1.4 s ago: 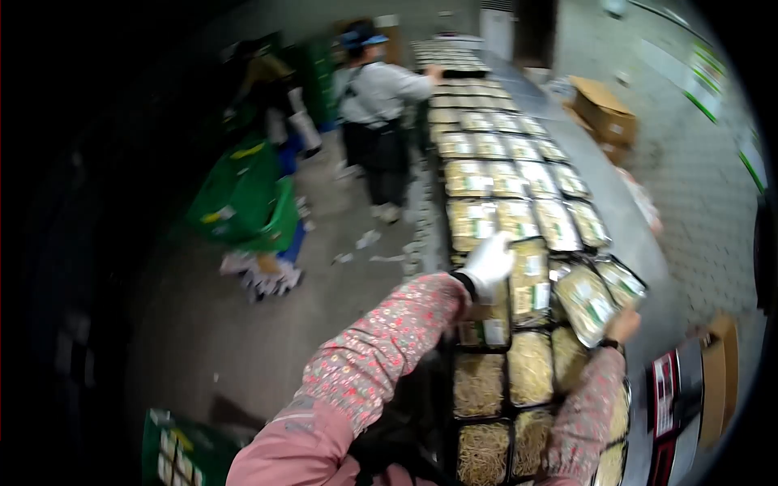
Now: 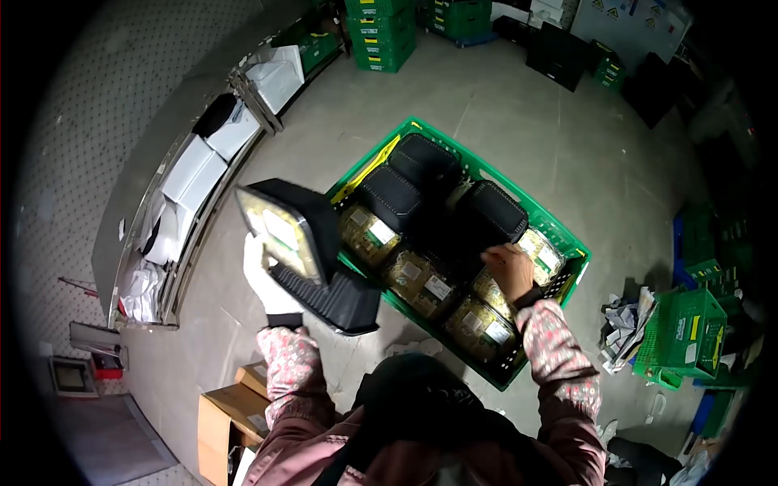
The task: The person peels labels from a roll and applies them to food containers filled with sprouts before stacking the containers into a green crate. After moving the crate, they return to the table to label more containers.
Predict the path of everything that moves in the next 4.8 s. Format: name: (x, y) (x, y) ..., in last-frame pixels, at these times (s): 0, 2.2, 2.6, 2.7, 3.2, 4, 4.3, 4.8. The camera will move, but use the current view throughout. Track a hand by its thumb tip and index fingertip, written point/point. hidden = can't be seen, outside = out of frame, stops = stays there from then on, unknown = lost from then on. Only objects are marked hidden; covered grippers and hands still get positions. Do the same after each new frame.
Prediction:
black sprout container: (289, 228) hidden hidden hidden hidden (362, 231) stops
black sprout container: (331, 298) hidden hidden hidden hidden (427, 285) stops
black sprout container: (491, 213) hidden hidden hidden hidden (467, 198) stops
black sprout container: hidden outside outside outside hidden (548, 261) (471, 277) (471, 277)
black sprout container: hidden hidden outside hidden hidden (552, 228) (514, 238) (514, 238)
black sprout container: hidden hidden hidden hidden outside (507, 346) (492, 331) (496, 333)
left hand: (262, 240)/(268, 225) (655, 415)/(658, 401) outside outside outside (517, 372)/(506, 373) (527, 368)/(510, 364) (539, 315)/(538, 297)
right hand: (485, 266)/(485, 252) outside outside unknown

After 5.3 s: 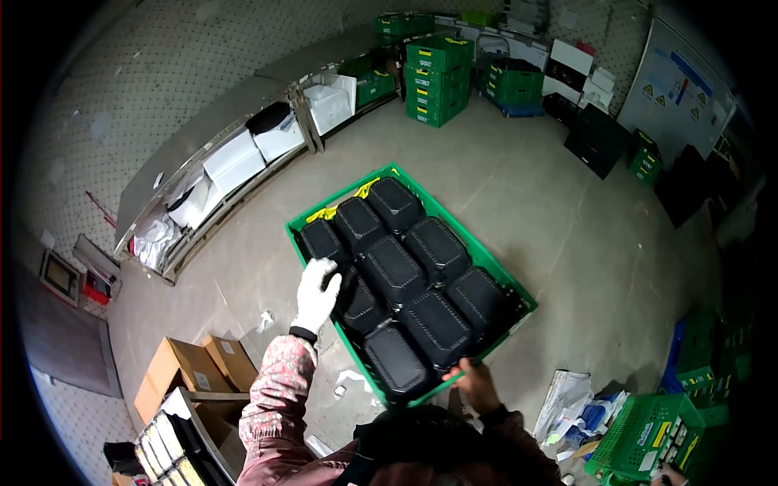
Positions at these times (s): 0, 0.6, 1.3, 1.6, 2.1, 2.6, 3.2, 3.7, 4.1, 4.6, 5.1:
green plastic crate: (410, 282) (427, 291) (570, 287) (608, 282) (667, 257) (708, 294) (725, 333) (721, 342) (729, 337) stops
left hand: (337, 278)/(332, 267) (346, 223)/(341, 229) (550, 236)/(543, 237) (587, 217)/(584, 224) (664, 186)/(662, 189) (713, 236)/(711, 238) (733, 295)/(730, 295) (733, 306)/(730, 306) (735, 314)/(738, 312) (723, 343)/(723, 342) (689, 350)/(686, 351)
right hand: (466, 359)/(458, 364) (538, 341)/(529, 355) (679, 324)/(667, 328) (694, 316)/(686, 321) (713, 303)/(709, 307) (731, 332)/(728, 334) (734, 362)/(730, 362) (722, 378)/(716, 384) (726, 371)/(724, 376) (675, 327)/(671, 331) (680, 304)/(675, 305)

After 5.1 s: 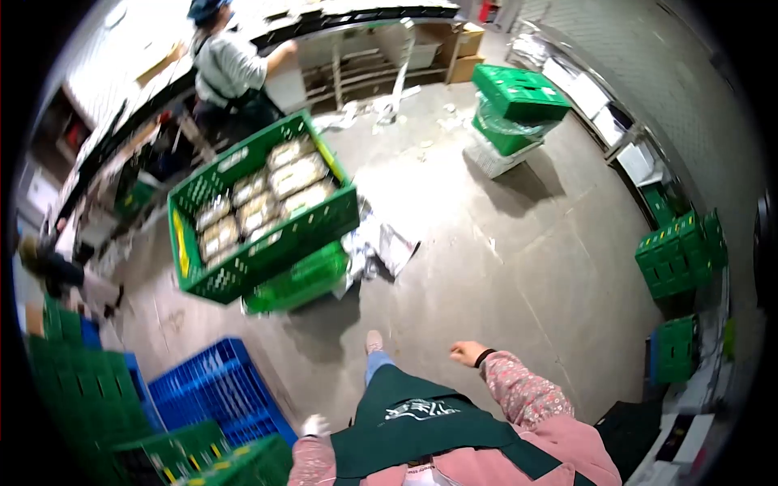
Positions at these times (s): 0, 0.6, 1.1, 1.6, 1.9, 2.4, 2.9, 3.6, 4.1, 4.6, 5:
green folding crate: (520, 92) (520, 92) (520, 92) (520, 92) (518, 92) (527, 86) (521, 106) (518, 94) (539, 90) stops
left hand: (318, 419)/(320, 419) (459, 193)/(458, 194) (498, 118)/(497, 121) (510, 76)/(509, 77) (535, 84)/(531, 82) (554, 78)/(552, 82) (529, 89)/(526, 90) (515, 62)/(512, 62) (454, 84)/(453, 88) (450, 71)/(447, 74) (424, 40)/(419, 42)
right hand: (453, 357)/(453, 350) (532, 302)/(530, 307) (550, 183)/(550, 186) (532, 89)/(535, 87) (522, 84)/(523, 83) (521, 56)/(523, 55) (536, 87)/(530, 80) (562, 78)/(567, 72) (486, 58)/(496, 43) (481, 52)/(485, 40) (468, 29)/(472, 21)

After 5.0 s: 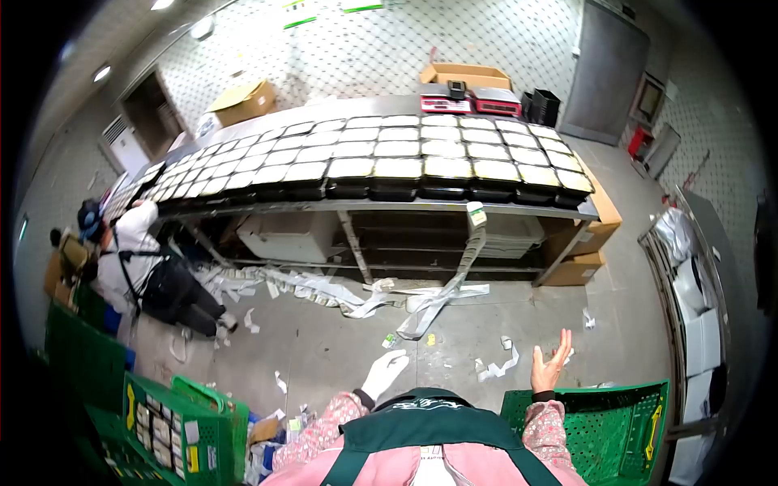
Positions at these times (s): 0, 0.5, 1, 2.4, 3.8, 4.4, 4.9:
strip of labels: (468, 255) (468, 255) (467, 246) (577, 231) (567, 210) (557, 194) (553, 184)
green and white label: hidden hidden hidden hidden (584, 157) (561, 149) (561, 145)
left hand: (407, 362)/(404, 354) (473, 217)/(456, 217) (473, 209)/(476, 210) (597, 183)/(592, 184) (586, 163)/(583, 163) (583, 156)/(580, 156) (571, 131)/(568, 130)
right hand: (540, 350)/(565, 330) (566, 296)/(584, 284) (544, 217)/(544, 214) (593, 170)/(593, 161) (590, 158)/(586, 158) (562, 146)/(562, 146) (572, 135)/(569, 134)

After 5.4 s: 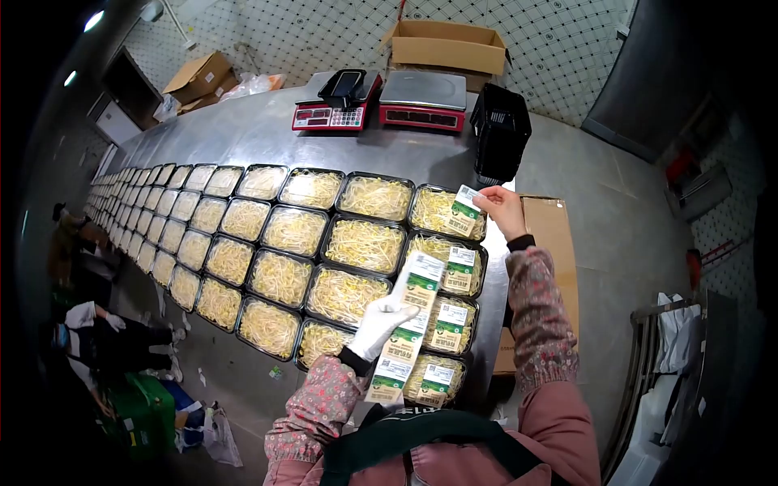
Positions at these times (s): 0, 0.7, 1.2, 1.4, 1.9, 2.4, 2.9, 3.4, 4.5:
strip of labels: (406, 328) (367, 334) (317, 306) (308, 302) (317, 333) (330, 333) (317, 330) (338, 370) (331, 397)
green and white label: hidden (378, 296) (388, 198) stops
green and white label: hidden hidden hidden hidden (330, 302) (370, 253) (376, 247) stops
left hand: (416, 311)/(418, 307) (370, 284)/(370, 277) (315, 296)/(321, 295) (306, 294)/(308, 295) (327, 315)/(322, 286) (328, 338)/(336, 329) (316, 336)/(324, 327) (328, 385)/(335, 375) (321, 408)/(324, 395)
right hand: (475, 200)/(476, 197) (381, 279)/(381, 276) (387, 195)/(395, 179) (350, 217)/(356, 209) (337, 289)/(339, 285) (376, 240)/(379, 238) (340, 283)/(344, 264) (387, 282)/(388, 280) (387, 320)/(390, 318)

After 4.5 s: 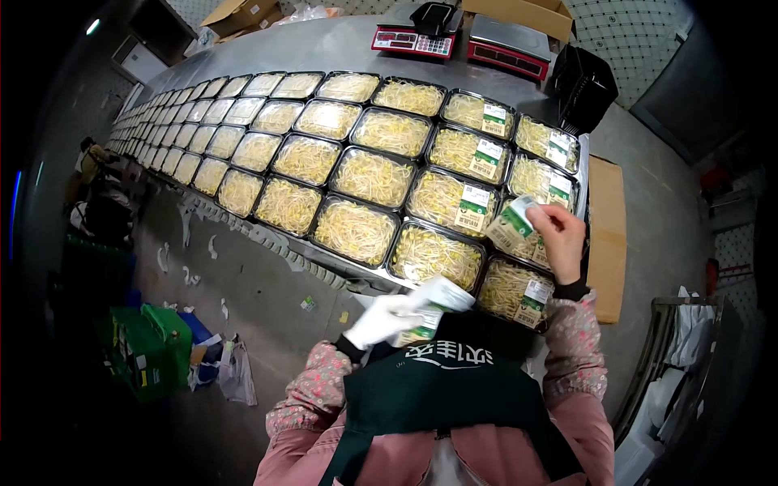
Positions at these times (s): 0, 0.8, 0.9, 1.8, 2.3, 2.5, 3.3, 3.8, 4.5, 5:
strip of labels: (428, 311) (334, 295) (317, 289) (316, 234) (326, 260) (314, 238) (323, 200) (345, 196) (336, 170) (333, 170)
green and white label: (512, 225) (465, 264) (465, 264) (465, 264) (465, 264) (465, 264) hidden hidden hidden hidden
green and white label: hidden (365, 291) (349, 287) (349, 231) (372, 239) stops
green and white label: hidden hidden hidden hidden hidden hidden hidden (358, 154) (374, 102) (374, 102)
green and white label: hidden hidden hidden hidden hidden hidden hidden hidden (362, 133) (412, 86)
left hand: (416, 324)/(418, 309) (328, 300)/(314, 254) (315, 299)/(324, 279) (308, 255)/(319, 249) (334, 244)/(340, 239) (320, 218)/(309, 226) (321, 198)/(333, 188) (357, 168)/(360, 162) (342, 149)/(350, 138) (345, 152)/(355, 143)
right hand: (533, 212)/(530, 213) (348, 289)/(348, 284) (326, 293)/(326, 288) (323, 231)/(336, 206) (363, 184)/(363, 184) (337, 210)/(344, 198) (376, 165)/(393, 143) (381, 145)/(384, 142) (374, 120)/(375, 114) (420, 74)/(423, 77)

